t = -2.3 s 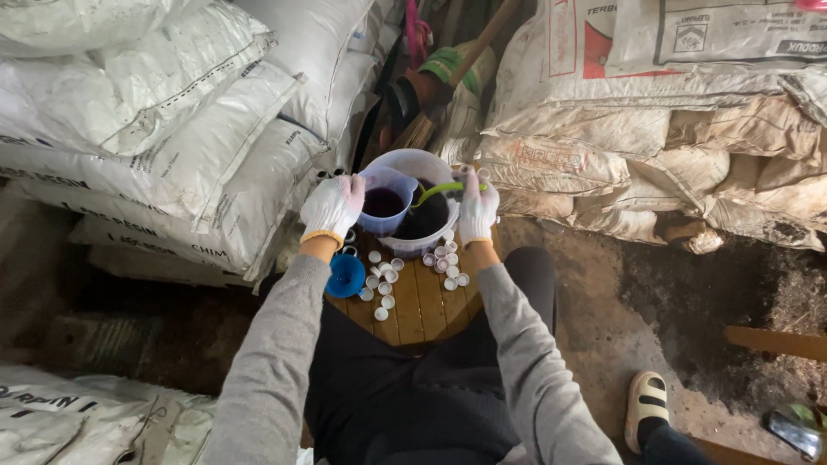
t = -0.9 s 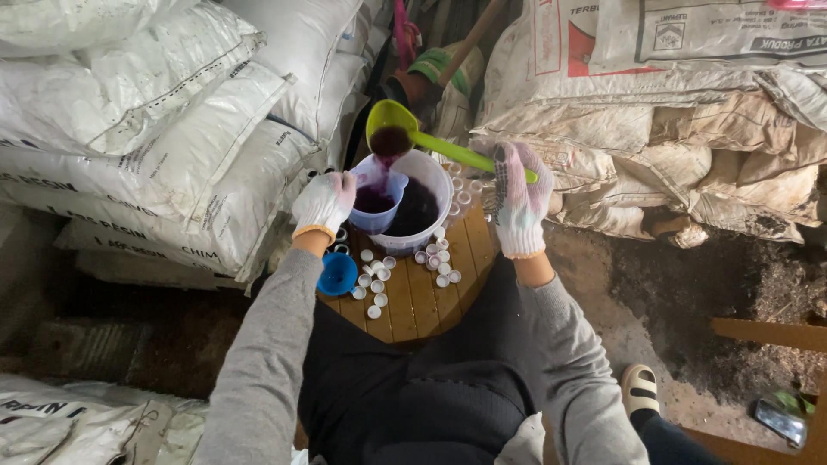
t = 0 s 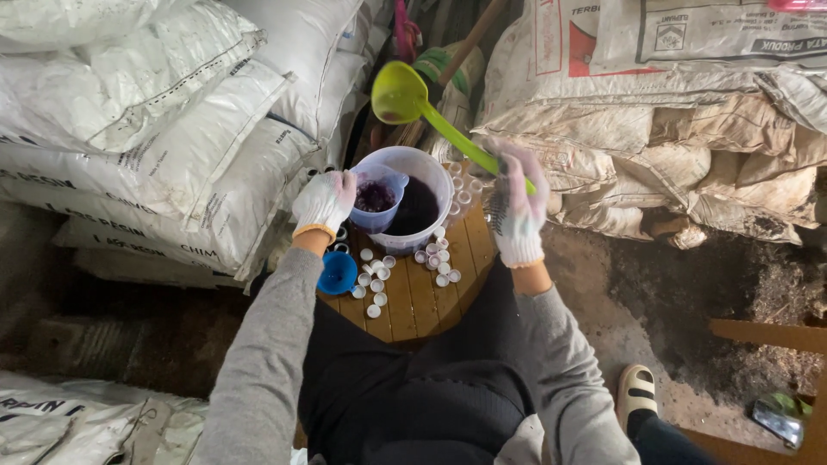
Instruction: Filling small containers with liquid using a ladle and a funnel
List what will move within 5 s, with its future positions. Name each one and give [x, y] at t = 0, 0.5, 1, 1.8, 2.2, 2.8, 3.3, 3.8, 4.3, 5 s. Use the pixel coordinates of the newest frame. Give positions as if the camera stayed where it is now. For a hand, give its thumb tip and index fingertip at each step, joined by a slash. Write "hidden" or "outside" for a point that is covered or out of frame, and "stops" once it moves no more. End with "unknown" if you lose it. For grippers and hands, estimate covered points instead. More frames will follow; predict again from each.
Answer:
green plastic ladle: [434, 118] [414, 190] [419, 202] [420, 204] [421, 202] [429, 188] [439, 152] [431, 163] [440, 133] [429, 143]
right hand: [505, 153]/[489, 150] [413, 200]/[413, 191] [409, 204]/[408, 198] [409, 203]/[411, 201] [414, 201]/[419, 198] [468, 168]/[460, 171] [501, 135]/[484, 145] [509, 168]/[488, 166] [511, 175]/[501, 192] [466, 173]/[457, 162]

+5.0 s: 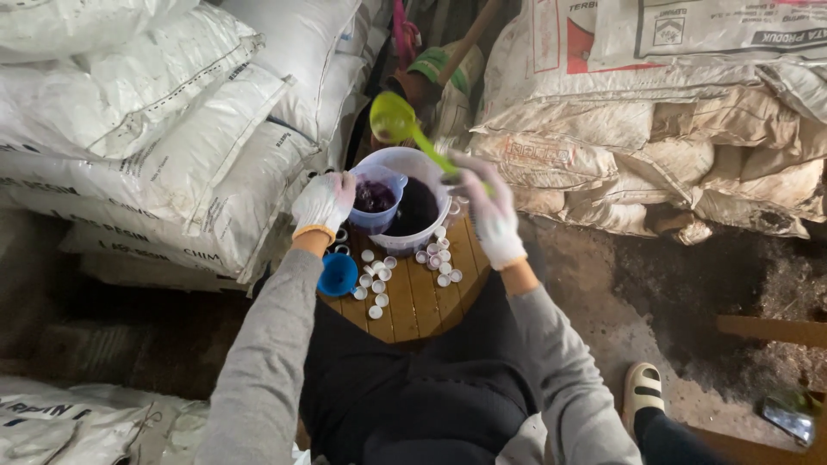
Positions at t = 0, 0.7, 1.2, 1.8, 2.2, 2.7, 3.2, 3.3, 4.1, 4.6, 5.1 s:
green plastic ladle: [421, 141] [412, 203] [419, 196] [420, 198] [423, 197] [435, 184] [438, 143] [433, 145] [424, 121] [425, 114] [412, 193]
right hand: [460, 170]/[450, 159] [405, 200]/[406, 197] [409, 198]/[412, 194] [410, 199]/[410, 196] [416, 196]/[420, 198] [461, 156]/[456, 165] [504, 121]/[491, 125] [504, 129]/[492, 129] [513, 154]/[508, 168] [491, 162]/[481, 149] [416, 206]/[418, 202]

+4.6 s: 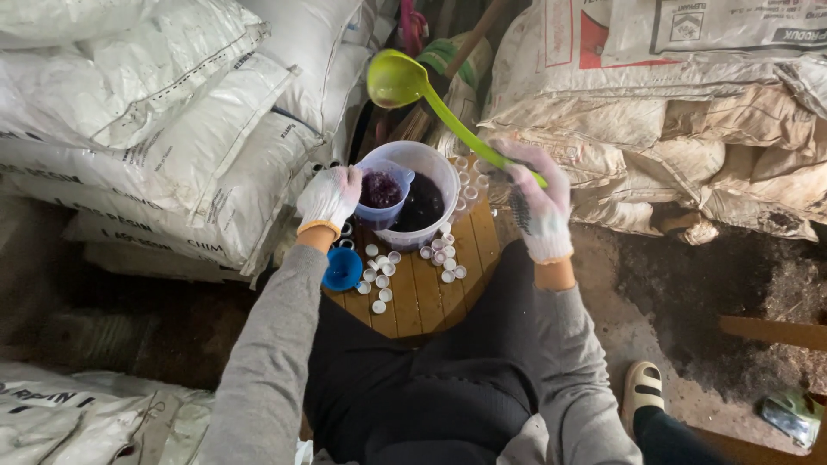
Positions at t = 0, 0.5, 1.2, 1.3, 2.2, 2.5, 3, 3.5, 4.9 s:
green plastic ladle: [439, 108] [421, 189] [426, 202] [428, 195] [423, 211] [422, 209] [420, 205] [418, 201] [443, 202]
right hand: [506, 160]/[496, 146] [425, 202]/[427, 198] [417, 199]/[419, 197] [420, 198]/[423, 193] [416, 193]/[422, 193] [422, 196]/[431, 195] [429, 198]/[435, 194] [423, 192]/[423, 189] [437, 194]/[438, 193]

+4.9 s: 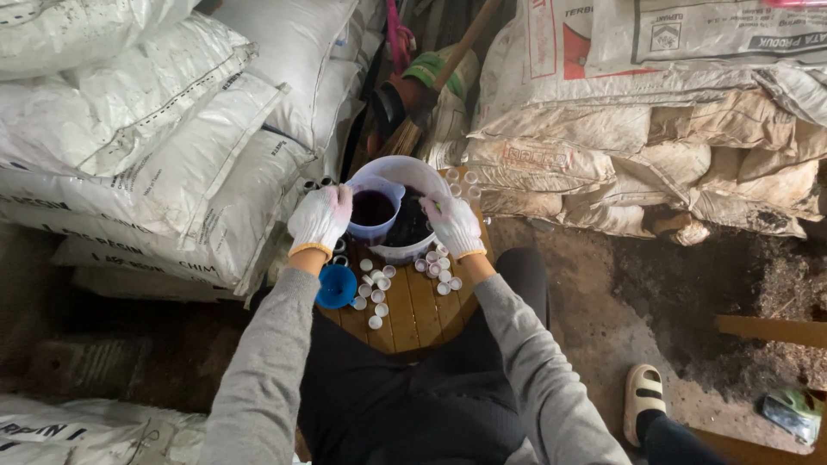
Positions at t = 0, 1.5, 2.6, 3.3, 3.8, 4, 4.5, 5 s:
green plastic ladle: [430, 211] [429, 170] [409, 188] [457, 291] [449, 299] [440, 299] [429, 301] [434, 305]
translucent measuring jug: [372, 208] [369, 209] [367, 211] [427, 291] [418, 290] [413, 285] [408, 292] [410, 298]
left hand: [347, 196]/[337, 212] [342, 189]/[335, 208] [340, 190]/[334, 217] [404, 273]/[395, 289] [393, 291]/[392, 282] [391, 282]/[384, 277] [395, 304]/[389, 301] [351, 284]/[318, 283]
right hand: [423, 203]/[424, 202] [497, 146]/[482, 158] [467, 243]/[461, 228] [472, 278]/[465, 276] [458, 307]/[455, 296] [443, 323]/[440, 308] [427, 321]/[421, 303] [446, 294]/[437, 289]

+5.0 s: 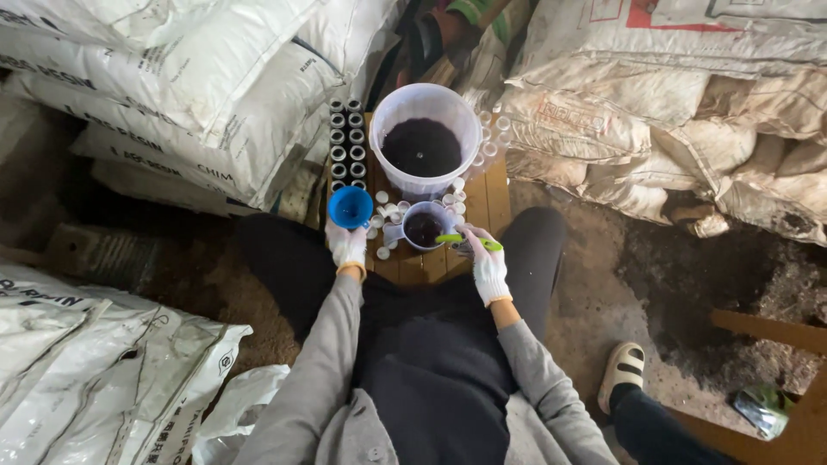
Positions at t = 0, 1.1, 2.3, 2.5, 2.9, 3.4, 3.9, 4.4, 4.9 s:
green plastic ladle: [451, 239] [449, 249] [453, 235] [452, 235] [455, 233] [490, 223] [486, 192] [466, 200] [433, 212]
blue funnel: [350, 207] [390, 204] [393, 189] [404, 184] [395, 188] [403, 193] [408, 200] [406, 202] [409, 211]
left hand: [369, 217]/[337, 211] [416, 223]/[393, 212] [406, 214]/[393, 209] [413, 226]/[391, 200] [417, 227]/[394, 204] [414, 221]/[400, 214] [418, 227]/[406, 228] stops
right hand: [465, 229]/[457, 225] [439, 251]/[438, 239] [456, 259]/[447, 244] [451, 254]/[445, 238] [462, 241]/[457, 229] [524, 212]/[512, 209] [517, 196]/[504, 191] [486, 221]/[474, 207] [455, 244]/[436, 220]

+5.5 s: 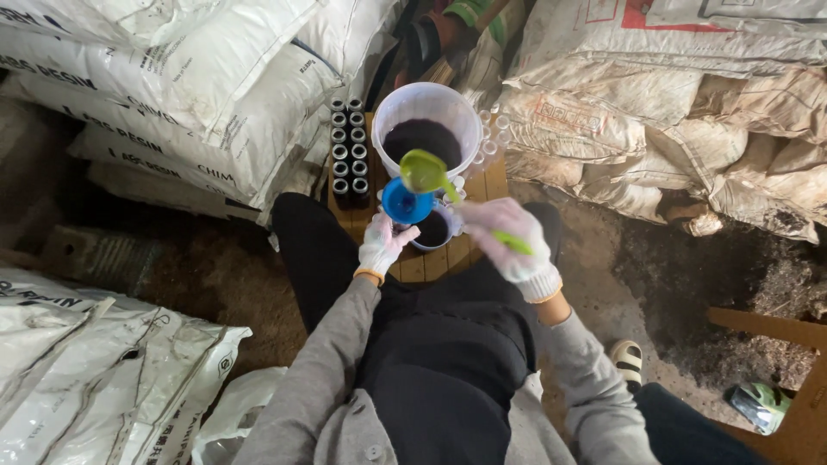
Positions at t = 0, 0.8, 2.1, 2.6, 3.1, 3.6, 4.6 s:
green plastic ladle: [452, 196] [454, 233] [461, 234] [489, 195] [469, 185] [462, 197] [447, 199]
right hand: [470, 231]/[460, 211] [474, 223]/[470, 224] [487, 219]/[478, 221] [529, 190]/[521, 195] [499, 189]/[489, 185] [486, 212]/[473, 198] [460, 235]/[450, 213]

